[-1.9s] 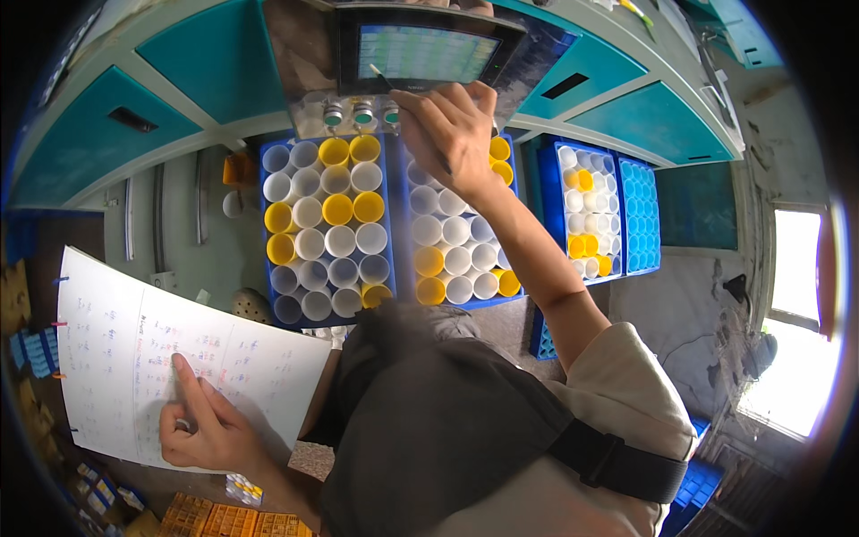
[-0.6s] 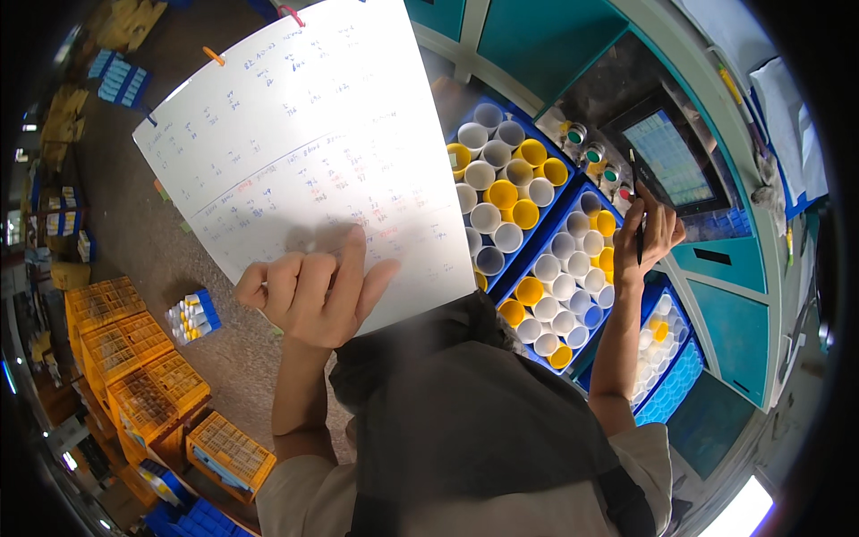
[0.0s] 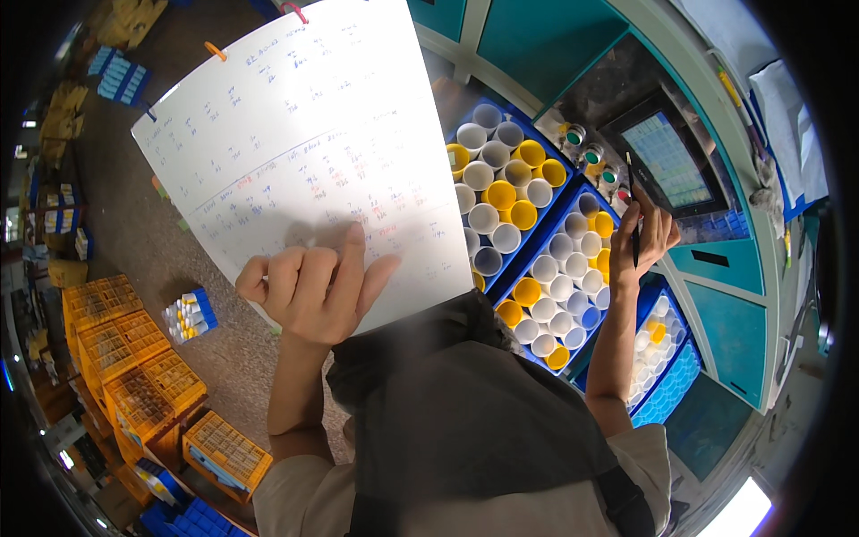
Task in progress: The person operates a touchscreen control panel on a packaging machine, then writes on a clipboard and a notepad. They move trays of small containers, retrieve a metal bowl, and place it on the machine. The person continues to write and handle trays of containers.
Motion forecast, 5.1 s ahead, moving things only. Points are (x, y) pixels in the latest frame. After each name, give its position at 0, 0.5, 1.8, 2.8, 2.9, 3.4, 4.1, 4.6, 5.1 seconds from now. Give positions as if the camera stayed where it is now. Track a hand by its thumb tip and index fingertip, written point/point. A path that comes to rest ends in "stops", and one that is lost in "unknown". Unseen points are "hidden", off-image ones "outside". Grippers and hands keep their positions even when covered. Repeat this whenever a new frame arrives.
white ring-bound notepad with handwriting: (315, 164) (314, 166) (311, 165) (302, 174) (309, 167) (352, 144) (320, 151) (334, 129) (351, 155)
black stylus pen with white tip: (635, 211) (635, 216) (453, 270) (458, 259) (453, 262) (465, 253) (477, 246) (626, 192) (658, 194)
left hand: (390, 255)/(351, 235) (390, 251)/(353, 236) (398, 249)/(351, 241) (349, 256)/(326, 239) (342, 253)/(330, 238) (357, 243)/(346, 225) (376, 243)/(347, 220) (373, 239)/(349, 213) (357, 221)/(335, 192)
right hand: (633, 201)/(636, 188) (635, 208)/(636, 194) (465, 282)/(450, 258) (476, 269)/(465, 259) (476, 275)/(464, 259) (416, 265)/(402, 232) (441, 253)/(430, 228) (628, 203)/(626, 183) (656, 194)/(663, 180)

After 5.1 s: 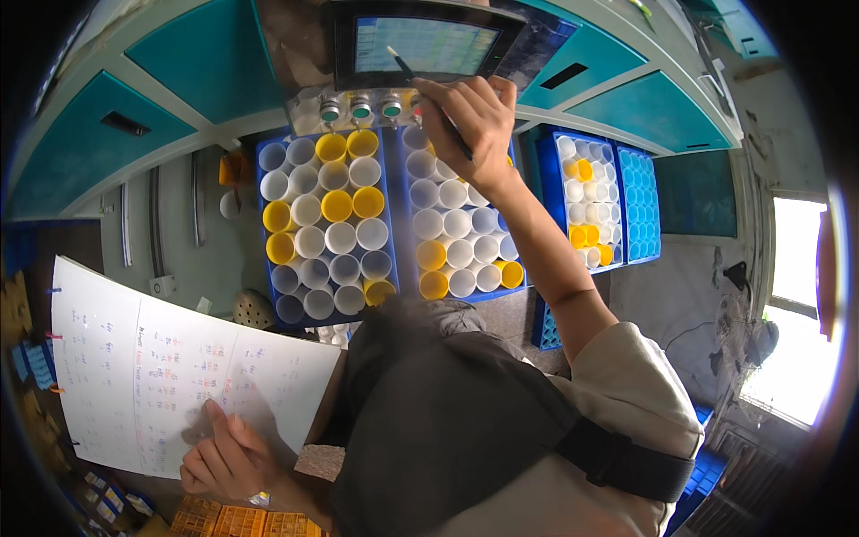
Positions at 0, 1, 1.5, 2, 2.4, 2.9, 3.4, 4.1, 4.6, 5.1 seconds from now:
black stylus pen with white tip: (432, 102) (455, 115) (441, 109) (473, 108) (476, 106) (466, 115) (472, 111) (498, 109) (488, 120) (434, 104)
right hand: (431, 103)/(422, 85) (455, 106)/(447, 94) (442, 105)/(431, 89) (474, 102)/(465, 89) (479, 102)/(470, 88) (464, 111)/(459, 101) (472, 107)/(463, 93) (493, 103)/(493, 92) (483, 113)/(480, 105) (429, 106)/(427, 91)

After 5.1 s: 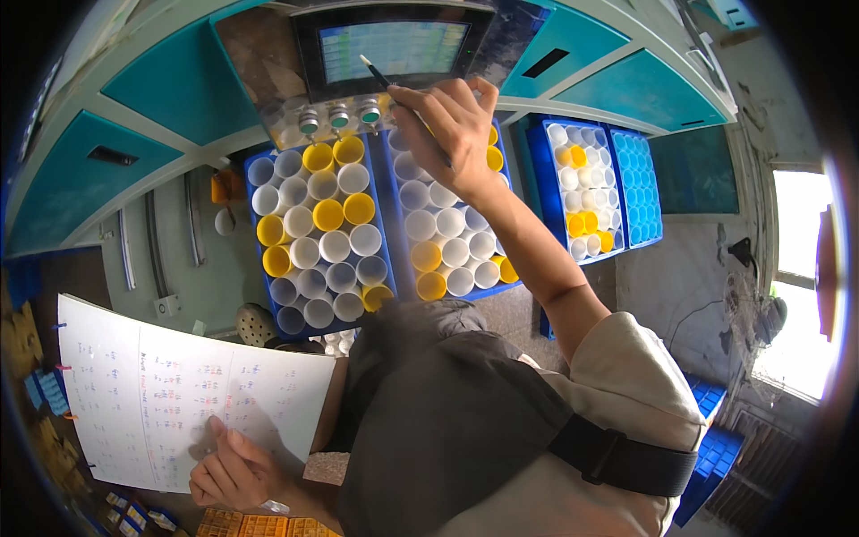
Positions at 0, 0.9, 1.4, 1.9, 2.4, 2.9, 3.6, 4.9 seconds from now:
white ring-bound notepad with handwriting: (184, 401) (182, 401) (184, 401) (170, 373) (172, 394) (185, 395) stops
black stylus pen with white tip: (407, 107) (437, 98) (408, 117) (404, 123) (410, 108) (443, 97) (431, 103) (435, 112)
left hand: (224, 429)/(205, 420) (223, 429)/(205, 420) (224, 428)/(206, 420) (240, 412)/(217, 410) (251, 404)/(224, 413) (226, 424)/(205, 417) stops
right hand: (402, 110)/(398, 95) (437, 99)/(427, 84) (406, 121)/(401, 104) (391, 121)/(379, 102) (401, 113)/(397, 91) (440, 93)/(434, 78) (430, 102)/(420, 87) (438, 110)/(426, 98)

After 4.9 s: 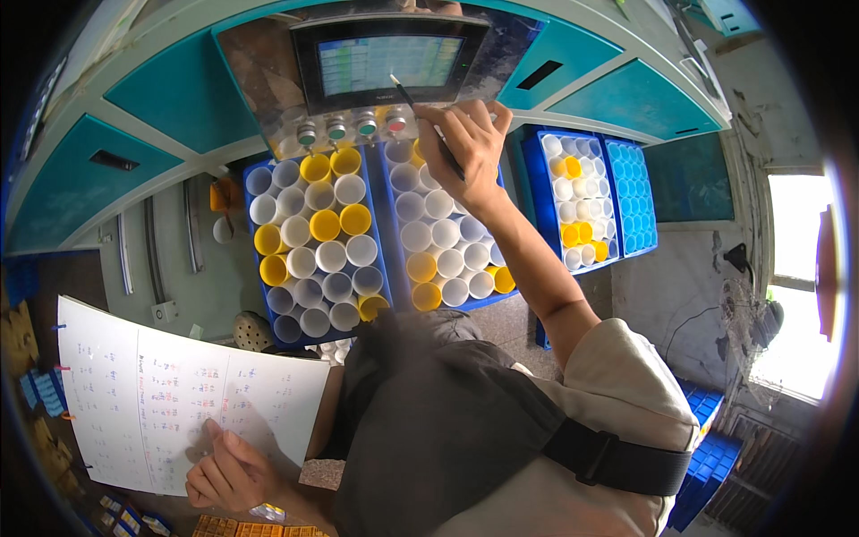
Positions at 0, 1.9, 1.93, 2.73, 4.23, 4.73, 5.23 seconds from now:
black stylus pen with white tip: (429, 126) (470, 129) (469, 129) (437, 105) (386, 143) (397, 131) (427, 105)
left hand: (217, 429)/(205, 423) (216, 428)/(206, 424) (216, 428)/(206, 423) (218, 429)/(206, 425) (224, 427)/(208, 421) (248, 416)/(222, 423) (223, 424)/(206, 416)
right hand: (433, 123)/(422, 112) (466, 120)/(464, 111) (466, 121)/(463, 112) (435, 100)/(429, 86) (375, 141)/(371, 125) (394, 131)/(383, 117) (424, 111)/(414, 91)

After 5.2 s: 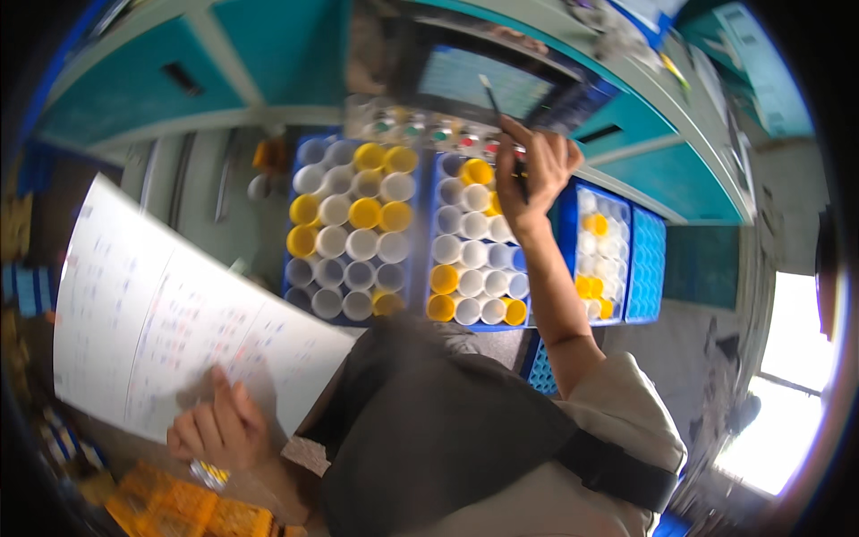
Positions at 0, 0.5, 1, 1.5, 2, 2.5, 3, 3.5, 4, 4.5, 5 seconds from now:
white ring-bound notepad with handwriting: (181, 329) (188, 342) (190, 346) (188, 345) stops
black stylus pen with white tip: (510, 137) (518, 132) (491, 146) (499, 155) (500, 155) (523, 153) (528, 153) (521, 138) (500, 161) (555, 153) (533, 161)
right hand: (505, 141)/(504, 121) (516, 132)/(514, 117) (495, 145)/(489, 128) (499, 153)/(495, 141) (493, 153)/(495, 141) (518, 149)/(521, 136) (525, 149)/(527, 138) (520, 142)/(519, 126) (499, 160)/(500, 151) (550, 145)/(553, 137) (532, 155)/(532, 144)

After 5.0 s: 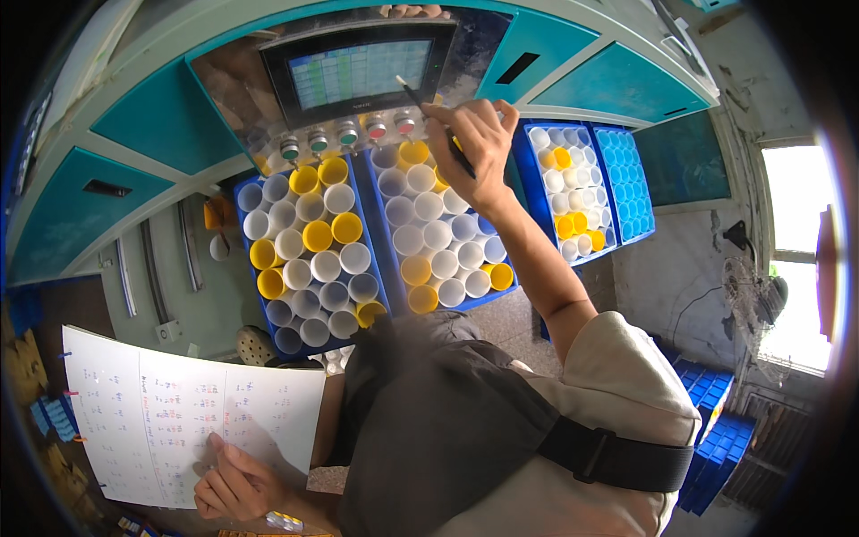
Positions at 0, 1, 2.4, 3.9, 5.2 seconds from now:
black stylus pen with white tip: (439, 126) (424, 135) (402, 127) (400, 141) (410, 64)
right hand: (437, 120)/(430, 109) (425, 133)/(417, 123) (401, 124)/(391, 112) (398, 141)/(391, 128) (360, 66)/(360, 19)

